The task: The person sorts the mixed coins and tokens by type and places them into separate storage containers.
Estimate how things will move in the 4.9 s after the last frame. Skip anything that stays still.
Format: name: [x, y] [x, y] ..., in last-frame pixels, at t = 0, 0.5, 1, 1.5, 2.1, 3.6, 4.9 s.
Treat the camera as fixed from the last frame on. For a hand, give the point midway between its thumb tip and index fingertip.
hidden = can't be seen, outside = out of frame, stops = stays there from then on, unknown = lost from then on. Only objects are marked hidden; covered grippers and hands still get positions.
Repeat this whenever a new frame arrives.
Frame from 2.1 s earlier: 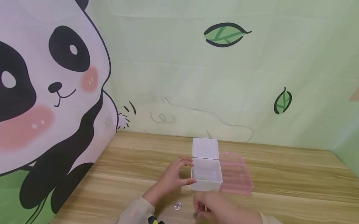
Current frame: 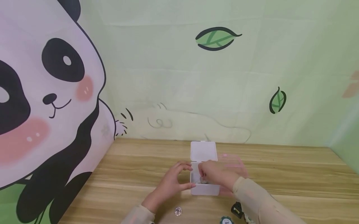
right hand: [200, 172] [200, 173] [199, 172] [198, 170] [196, 171] [178, 203] [178, 201]

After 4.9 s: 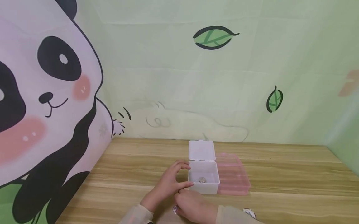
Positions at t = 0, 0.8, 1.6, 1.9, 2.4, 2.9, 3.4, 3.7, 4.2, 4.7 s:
shiny silver coin: [176, 210] [176, 209] [172, 206] [172, 204] hidden hidden hidden hidden hidden [165, 214]
right hand: [176, 200] [177, 198] [173, 197] [172, 198] [174, 198] [163, 197] [160, 199] [161, 199] [164, 201] [167, 204]

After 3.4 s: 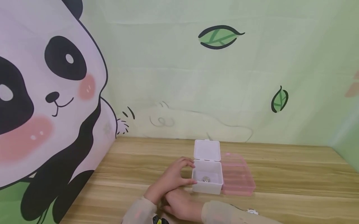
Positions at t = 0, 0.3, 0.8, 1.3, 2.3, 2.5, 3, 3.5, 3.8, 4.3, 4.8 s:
shiny silver coin: hidden hidden hidden [170, 213] [199, 174] [200, 173] [200, 177] hidden hidden hidden [207, 180]
right hand: [164, 199] [165, 198] [168, 201] [172, 203] [197, 169] [198, 167] [197, 171] [197, 173] [198, 173] [200, 170] [203, 171]

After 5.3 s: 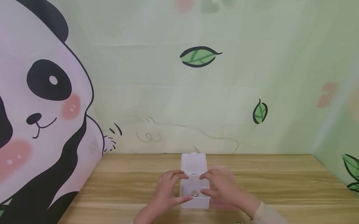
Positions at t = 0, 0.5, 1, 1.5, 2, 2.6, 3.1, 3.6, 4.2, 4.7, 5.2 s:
green poker chip: outside outside outside outside outside outside outside outside outside [216, 209] [219, 191]
left hand: [187, 182] [196, 190] [206, 201] [211, 210] [212, 217] [211, 221] [211, 223] [210, 223] [212, 223] [211, 203] [212, 186]
right hand: [197, 179] [212, 178] [222, 180] [227, 182] stops

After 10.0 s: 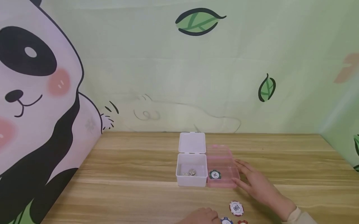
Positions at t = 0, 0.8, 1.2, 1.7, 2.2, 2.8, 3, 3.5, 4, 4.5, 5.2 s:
purple and white poker chip: hidden [214, 221] [213, 204] [214, 180] [217, 171] [223, 170] [225, 171] [225, 175] stops

